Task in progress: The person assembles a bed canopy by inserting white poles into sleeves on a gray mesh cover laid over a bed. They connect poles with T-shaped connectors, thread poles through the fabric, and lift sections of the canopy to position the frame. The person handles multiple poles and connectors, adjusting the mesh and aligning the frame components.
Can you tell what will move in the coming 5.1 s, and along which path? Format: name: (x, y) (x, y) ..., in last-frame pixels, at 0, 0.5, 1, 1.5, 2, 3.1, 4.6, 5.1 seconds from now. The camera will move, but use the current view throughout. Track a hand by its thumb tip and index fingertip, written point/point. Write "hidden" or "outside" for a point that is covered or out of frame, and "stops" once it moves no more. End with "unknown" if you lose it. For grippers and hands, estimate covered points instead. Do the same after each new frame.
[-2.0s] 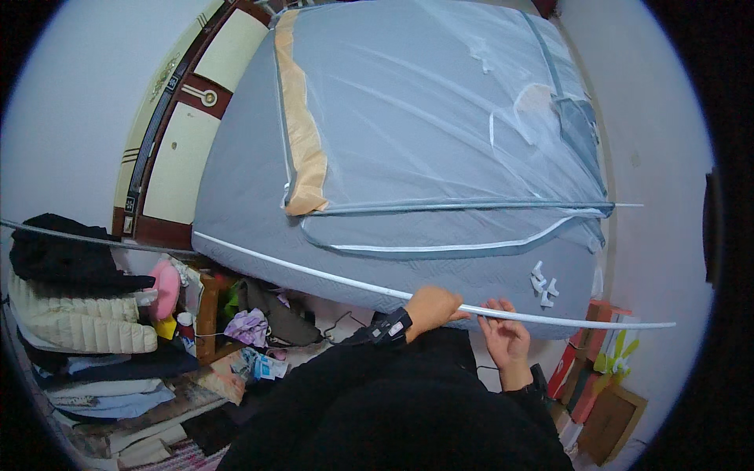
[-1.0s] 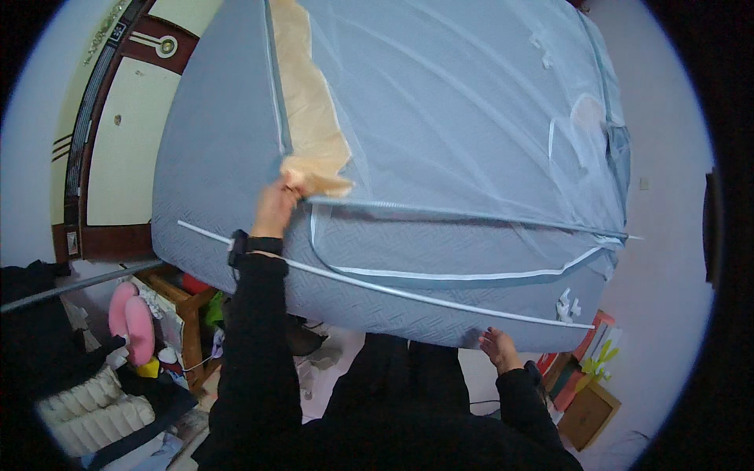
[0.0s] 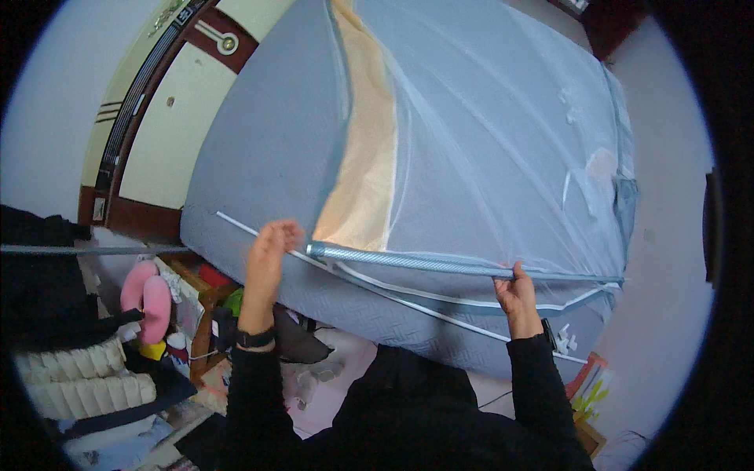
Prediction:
long white pole: (477, 270) (477, 272) (475, 257) (430, 247) (417, 243) (489, 245) (427, 229) (430, 211)
gray mesh canopy: (489, 159) (499, 159) (499, 150) (488, 135) (488, 149) (541, 151) (499, 130) (555, 145)
left hand: (278, 228)/(288, 221) (223, 269)/(230, 253) (150, 242)/(154, 232) (270, 248)/(289, 225) (411, 279)/(427, 268) (499, 321)/(513, 308) (196, 381)/(188, 383) (206, 413)/(188, 419)
right hand: (517, 262)/(507, 261) (462, 273)/(447, 271) (540, 269)/(534, 262) (602, 308)/(596, 296) (592, 329)/(583, 324) (600, 283)/(592, 279) (626, 218)/(619, 207) (599, 207)/(589, 196)

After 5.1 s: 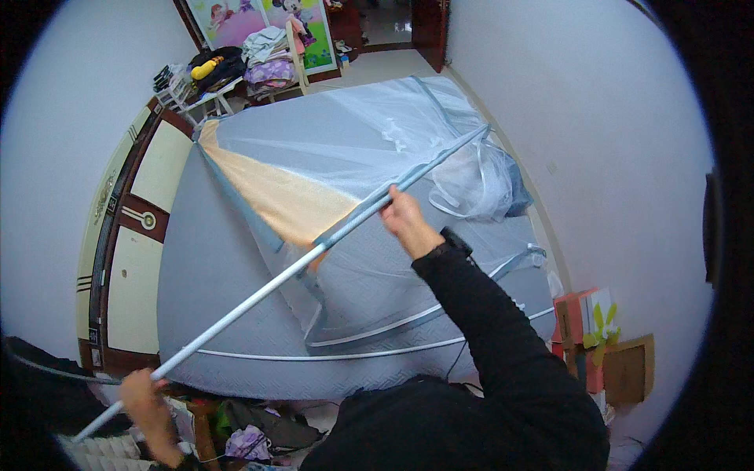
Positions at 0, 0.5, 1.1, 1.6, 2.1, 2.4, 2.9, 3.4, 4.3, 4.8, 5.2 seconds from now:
long white pole: (300, 265) (271, 286) (298, 323) (287, 378) (265, 421) (300, 458) (390, 346) (399, 321) (379, 369) (393, 366) (408, 356)
gray mesh canopy: (389, 171) (369, 166) (373, 165) (372, 162) (383, 182) stops
left hand: (163, 381)/(152, 385) (198, 402)/(185, 415) (270, 427)/(264, 440) unknown
right hand: (394, 186)/(386, 186) (309, 227)/(299, 232) (340, 214)/(328, 219) (365, 182)/(359, 183) (315, 347)/(296, 325) (375, 404)/(357, 383) (487, 337)/(499, 330) (534, 290)/(545, 285) (370, 369)/(369, 365) (444, 406)/(445, 401) (481, 412)/(482, 408)

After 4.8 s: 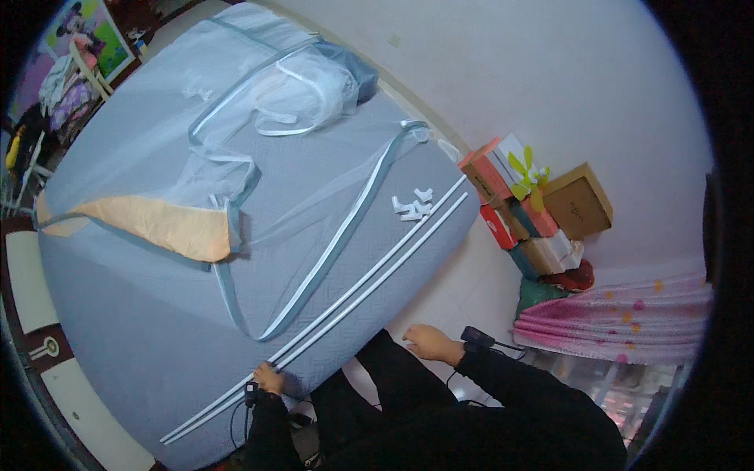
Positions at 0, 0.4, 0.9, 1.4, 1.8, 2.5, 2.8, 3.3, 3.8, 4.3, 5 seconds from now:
long white pole: (330, 324) (336, 310) (367, 289) stops
bundle of white poles: hidden hidden (355, 71) (355, 71) (355, 71) (355, 71) (355, 71) (355, 71) (348, 80) (362, 95) (358, 93)
left hand: (283, 373)/(268, 364) (322, 354)/(310, 342) (387, 328)/(380, 317) (462, 254)/(451, 252) (443, 237)/(434, 243) (408, 133)/(398, 136) (385, 112)/(367, 114) (329, 77)/(315, 73) unknown
right hand: (408, 347)/(406, 340) (452, 330)/(449, 324) (482, 352)/(480, 347) (537, 267)/(534, 266) (530, 187)/(526, 186) (451, 116)/(447, 118) (406, 86)/(405, 87) (399, 99)/(398, 100) (350, 106)/(348, 103) (379, 118)/(379, 114) (365, 113)/(366, 108)

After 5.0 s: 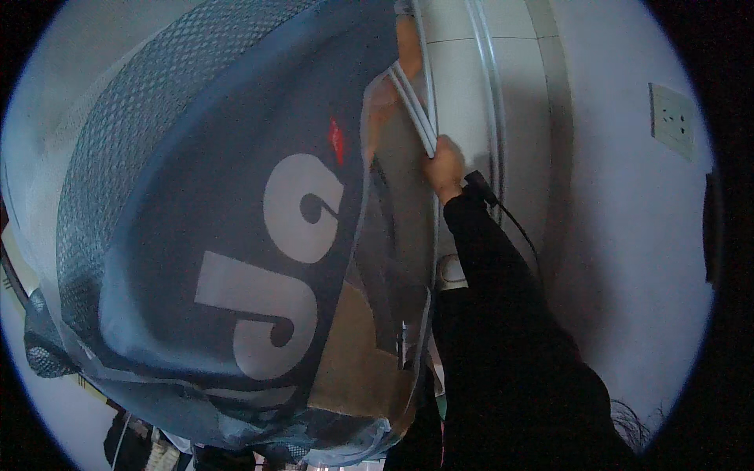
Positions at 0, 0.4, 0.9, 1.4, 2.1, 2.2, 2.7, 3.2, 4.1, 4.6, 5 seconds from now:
bundle of white poles: (429, 118) (466, 102) (469, 112) (613, 152) hidden hidden hidden hidden hidden outside (235, 429)
right hand: (425, 154)/(440, 137) (474, 127)/(494, 119) (475, 157)/(482, 150) (574, 253)/(572, 225) outside outside outside unknown

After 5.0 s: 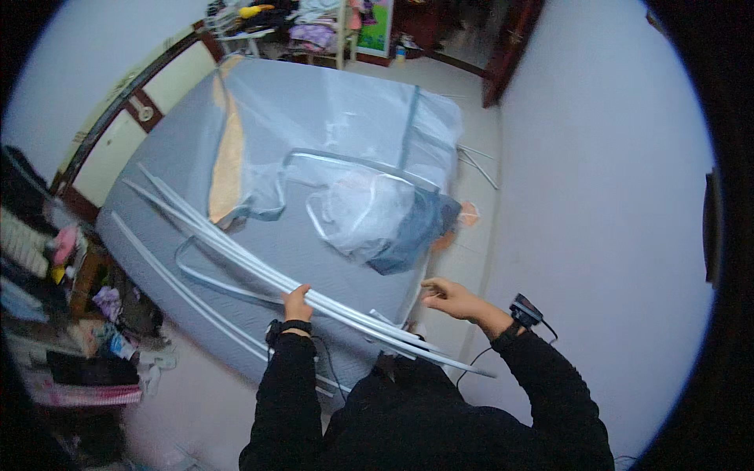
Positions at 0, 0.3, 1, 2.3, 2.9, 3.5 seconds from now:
bundle of white poles: (283, 284) (287, 273) (294, 262) (282, 244) stops
left hand: (307, 302)/(306, 287) (298, 281)/(294, 276) (384, 348)/(383, 352) (395, 326)/(393, 325) (455, 290)/(448, 294) (452, 270)/(445, 274)
right hand: (425, 304)/(424, 288) (476, 343)/(476, 339) (454, 334)/(460, 335) (460, 244)/(457, 246) (470, 219)/(470, 223) (486, 185)/(484, 187)

